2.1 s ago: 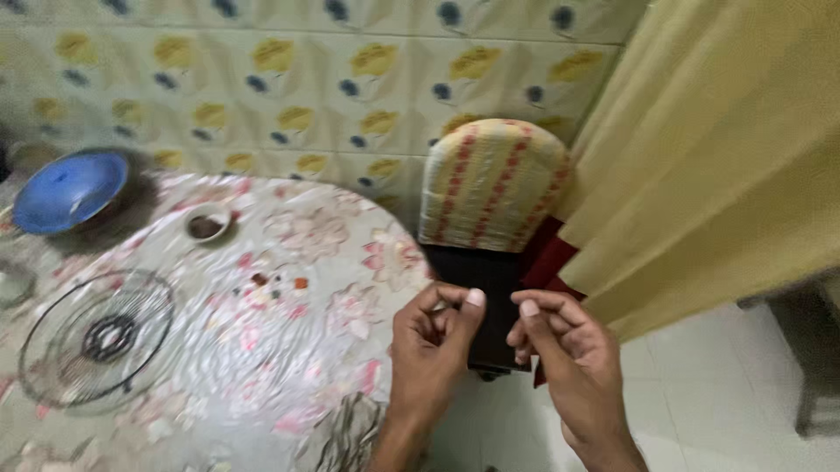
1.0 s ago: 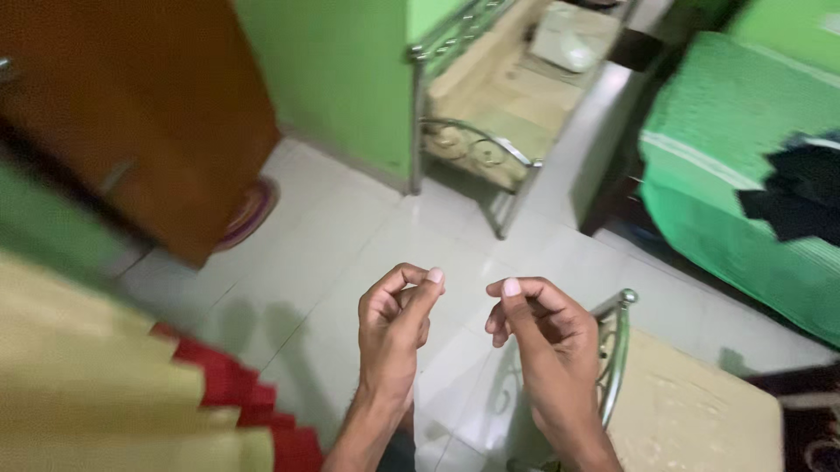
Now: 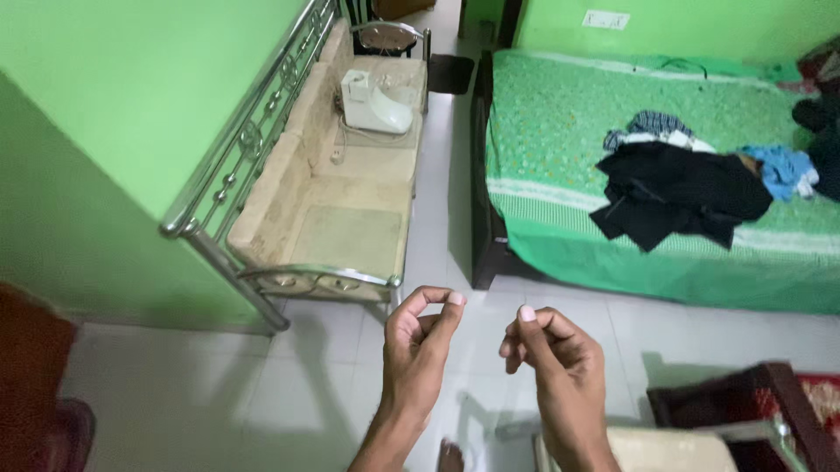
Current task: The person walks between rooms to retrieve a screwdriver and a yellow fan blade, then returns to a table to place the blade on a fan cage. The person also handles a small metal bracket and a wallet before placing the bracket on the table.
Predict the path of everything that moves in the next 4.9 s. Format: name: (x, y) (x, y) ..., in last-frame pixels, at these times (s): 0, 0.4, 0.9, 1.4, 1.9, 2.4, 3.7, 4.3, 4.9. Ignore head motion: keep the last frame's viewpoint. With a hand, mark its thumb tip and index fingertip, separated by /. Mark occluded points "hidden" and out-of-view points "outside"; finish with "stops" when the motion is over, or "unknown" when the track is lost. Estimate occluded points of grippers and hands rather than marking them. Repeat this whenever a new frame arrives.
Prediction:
left hand: (458, 299)/(461, 309) (482, 176)/(483, 187) (472, 57)/(471, 68) (476, 10)/(481, 24) outside outside outside outside outside
right hand: (523, 311)/(508, 335) (531, 168)/(516, 186) (498, 65)/(488, 75) (507, 12)/(500, 19) outside outside outside outside outside

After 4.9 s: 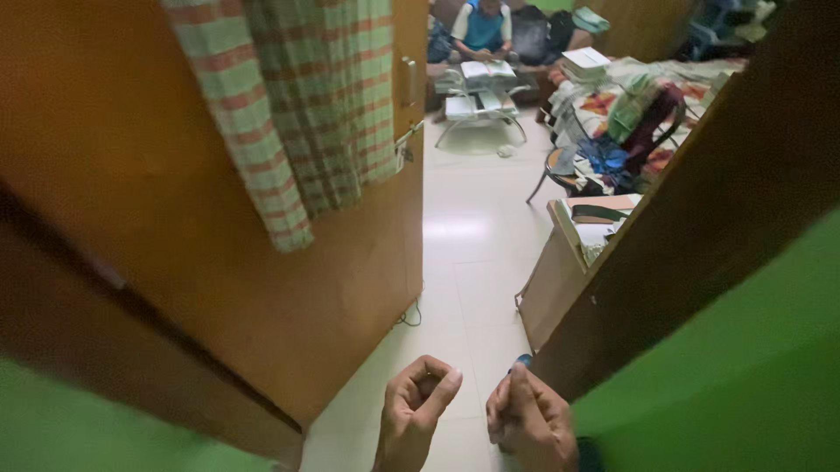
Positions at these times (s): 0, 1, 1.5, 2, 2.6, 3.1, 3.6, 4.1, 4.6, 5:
left hand: (456, 371)/(452, 389) (504, 113)/(496, 124) (493, 42)/(493, 50) (453, 18)/(453, 30) outside outside outside outside outside outside
right hand: (525, 368)/(505, 408) (518, 117)/(514, 124) (502, 70)/(498, 72) (459, 34)/(454, 40) outside outside outside outside outside outside

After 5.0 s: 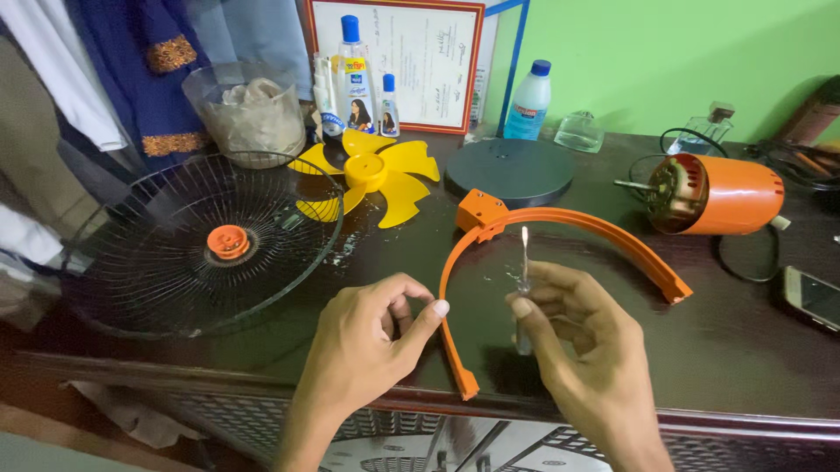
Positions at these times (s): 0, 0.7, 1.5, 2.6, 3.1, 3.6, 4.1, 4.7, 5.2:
small screwdriver: (524, 288) (514, 243) hidden (616, 228) (615, 236) (585, 180) hidden hidden outside
yellow fan blade: (366, 174) (366, 174) (371, 175) (481, 196) (476, 219) (462, 216) (419, 247) hidden hidden
left hand: (443, 307)/(422, 305) (433, 267)/(426, 239) (365, 296)/(324, 240) (383, 225)/(388, 221) (442, 272)/(433, 240) (449, 334)/(382, 274) (356, 414)/(351, 378) outside outside
right hand: (525, 308)/(531, 274) (513, 266)/(510, 252) (403, 196)/(426, 175) (558, 217)/(549, 204) (550, 241)/(541, 228) (544, 200)/(528, 194) (497, 323)/(465, 309) outside outside

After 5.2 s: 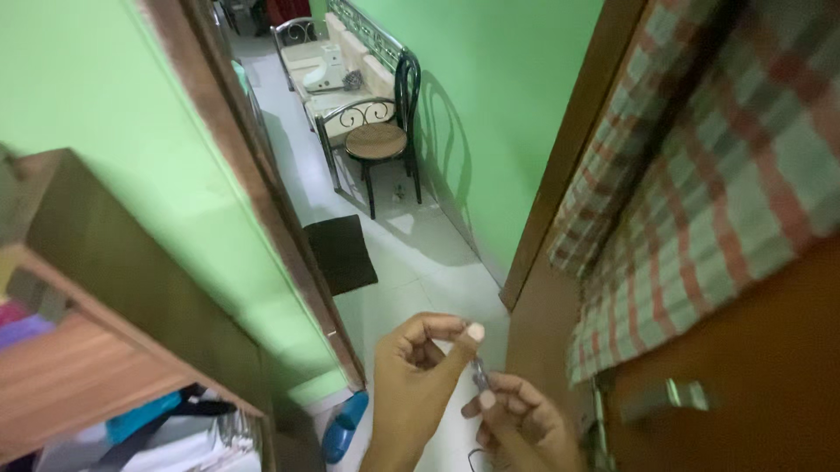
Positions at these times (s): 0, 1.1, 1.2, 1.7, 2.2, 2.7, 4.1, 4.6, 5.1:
small screwdriver: (479, 372) (396, 106) (383, 82) (348, 49) (305, 25) (282, 2) outside outside outside
left hand: (477, 332)/(468, 333) (388, 81)/(388, 82) (386, 71)/(382, 75) (349, 50)/(341, 49) (302, 29)/(302, 33) (281, 4)/(283, 7) outside outside outside
right hand: (486, 401)/(480, 390) (405, 120)/(401, 126) (398, 107)/(396, 117) (354, 59)/(353, 67) (310, 37)/(310, 41) (286, 9)/(288, 15) outside outside outside

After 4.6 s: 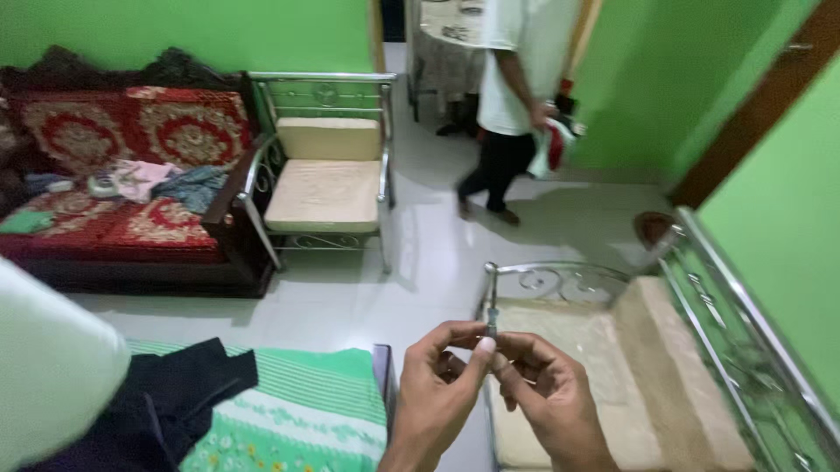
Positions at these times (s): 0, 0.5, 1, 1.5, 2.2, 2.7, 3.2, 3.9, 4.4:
small screwdriver: (491, 319) (448, 154) (461, 83) (453, 42) (454, 3) outside (470, 4) (497, 37) (497, 37)
left hand: (490, 344)/(488, 333) (445, 166)/(446, 165) (463, 89)/(459, 93) (451, 42)/(450, 46) (454, 6)/(453, 11) outside outside/(462, 2) stops
right hand: (493, 360)/(488, 341) (454, 188)/(451, 185) (466, 108)/(460, 108) (456, 65)/(454, 66) (456, 19)/(455, 21) (458, 0)/(457, 4) (474, 15)/(473, 18) (498, 40)/(497, 42) (497, 38)/(497, 44)

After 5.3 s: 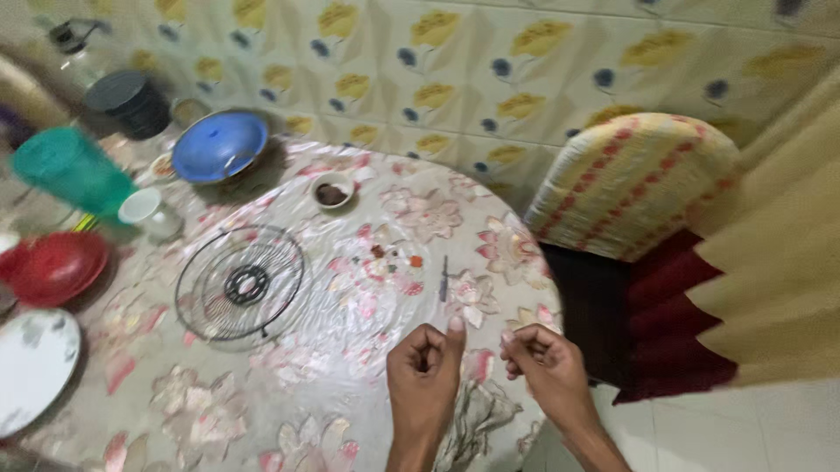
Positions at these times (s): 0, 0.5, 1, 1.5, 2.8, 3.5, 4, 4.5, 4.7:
left hand: (457, 325)/(447, 365) (748, 375)/(730, 378) outside outside unknown
right hand: (510, 338)/(507, 347) (833, 428)/(805, 428) outside outside unknown

